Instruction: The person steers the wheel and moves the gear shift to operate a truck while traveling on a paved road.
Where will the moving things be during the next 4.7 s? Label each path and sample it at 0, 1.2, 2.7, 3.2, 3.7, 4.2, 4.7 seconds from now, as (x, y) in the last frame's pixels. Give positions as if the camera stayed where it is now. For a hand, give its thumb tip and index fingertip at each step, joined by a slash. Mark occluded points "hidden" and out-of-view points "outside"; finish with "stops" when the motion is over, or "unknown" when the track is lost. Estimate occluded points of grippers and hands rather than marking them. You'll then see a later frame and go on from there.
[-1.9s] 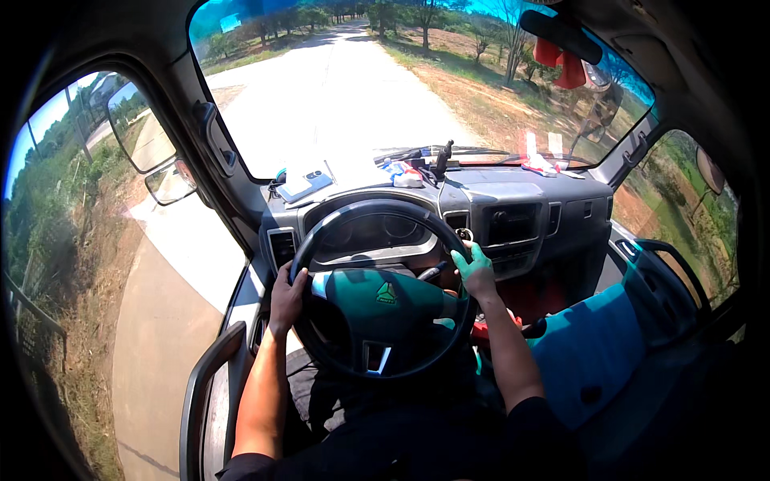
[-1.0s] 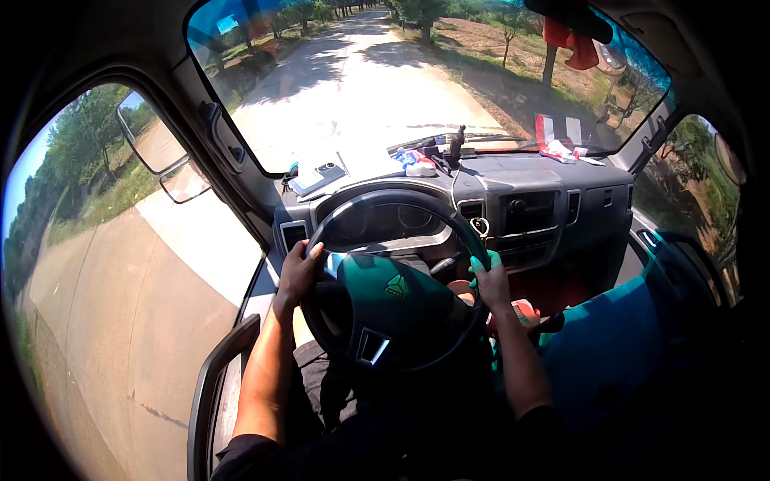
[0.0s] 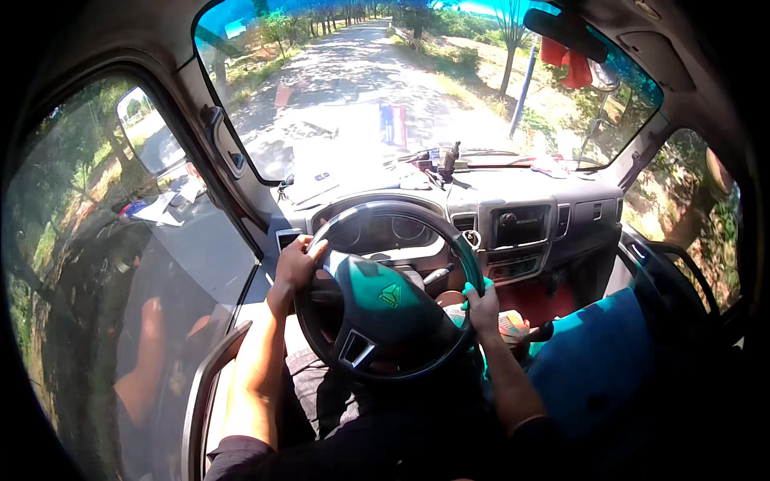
black steering wheel: (389, 292) (392, 297) (409, 297) (414, 295) (413, 298) (413, 299) (421, 299)
left hand: (325, 245)/(316, 243) (326, 252)/(315, 254) (320, 275)/(310, 290) (330, 275)/(320, 287) (329, 278)/(318, 291) (328, 284)/(317, 287) (340, 291)/(319, 254)
right hand: (467, 286)/(472, 282) (472, 286)/(479, 277) (493, 291)/(498, 284) (497, 287)/(502, 281) (498, 290)/(502, 283) (497, 290)/(502, 283) (500, 279)/(507, 270)

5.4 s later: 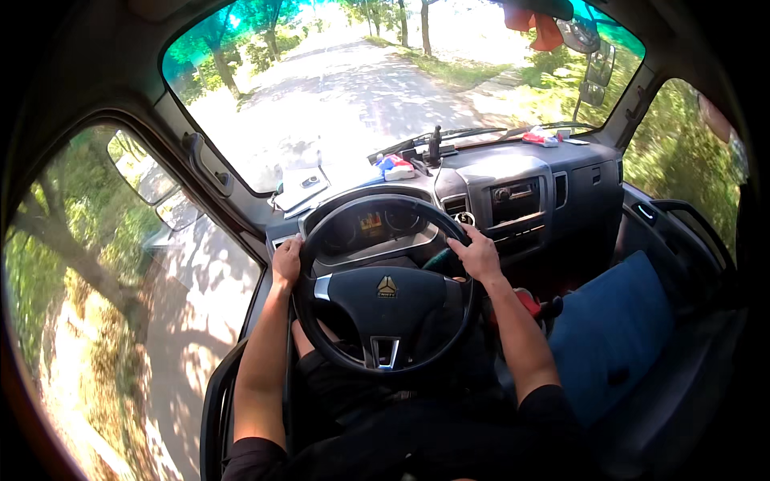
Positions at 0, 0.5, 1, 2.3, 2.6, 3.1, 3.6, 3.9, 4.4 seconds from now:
left hand: (298, 235)/(302, 245) (300, 248)/(311, 259) (301, 245)/(306, 256) (299, 245)/(307, 258) (300, 246)/(309, 259) (299, 255)/(310, 268) (297, 259)/(312, 274) (297, 263)/(312, 274) (291, 270)/(308, 277)
right hand: (449, 240)/(459, 225) (453, 215)/(459, 225) (465, 223)/(467, 236) (469, 233)/(467, 248) (469, 231)/(469, 245) (462, 222)/(467, 236) (459, 219)/(465, 232) (457, 217)/(464, 231) (451, 215)/(462, 231)

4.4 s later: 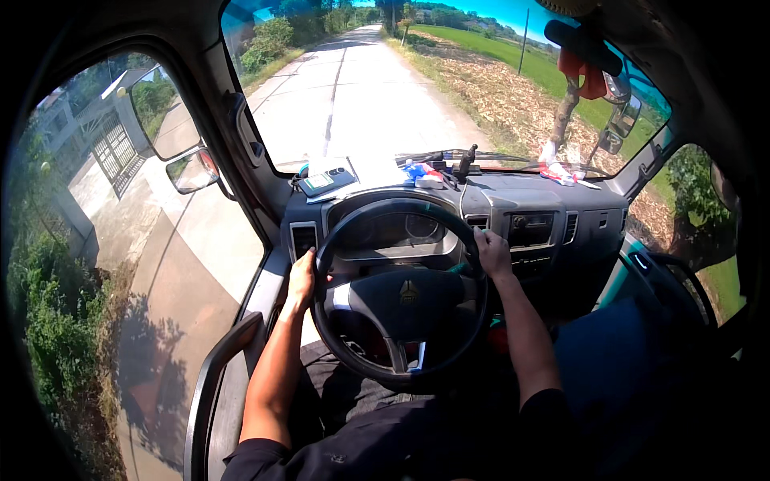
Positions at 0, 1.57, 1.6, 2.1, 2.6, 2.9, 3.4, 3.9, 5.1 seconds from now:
left hand: (311, 248)/(325, 257) (329, 216)/(328, 227) (329, 216)/(327, 227) (326, 217)/(321, 227) (329, 213)/(325, 221) (328, 214)/(325, 225) (328, 214)/(325, 224) (329, 218)/(329, 228) (305, 265)/(321, 269)
right hand: (476, 227)/(481, 243) (485, 260)/(478, 270) (484, 260)/(477, 270) (484, 264)/(477, 272) (483, 267)/(476, 275) (485, 267)/(477, 276) (484, 266)/(478, 274) (485, 264)/(480, 270) (479, 259)/(485, 252)

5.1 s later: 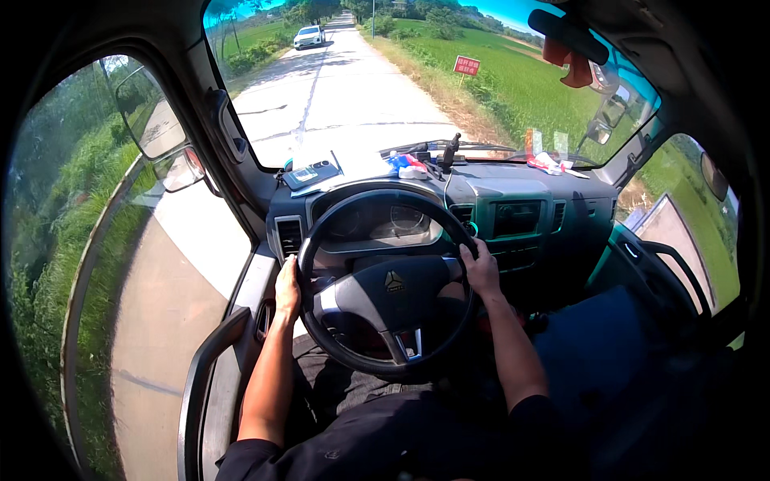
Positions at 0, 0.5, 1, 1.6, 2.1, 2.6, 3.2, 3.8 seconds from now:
left hand: (290, 256)/(305, 260) (293, 252)/(302, 262) (307, 232)/(306, 247) (309, 232)/(306, 242) (320, 218)/(311, 228) (333, 209)/(322, 216) (329, 215)/(321, 220) (326, 220)/(319, 223)
right hand: (464, 246)/(471, 239) (465, 250)/(471, 244) (473, 270)/(477, 266) (469, 270)/(479, 259) (448, 242)/(464, 215) (458, 253)/(469, 225) (460, 248)/(469, 221) (457, 246)/(466, 218)

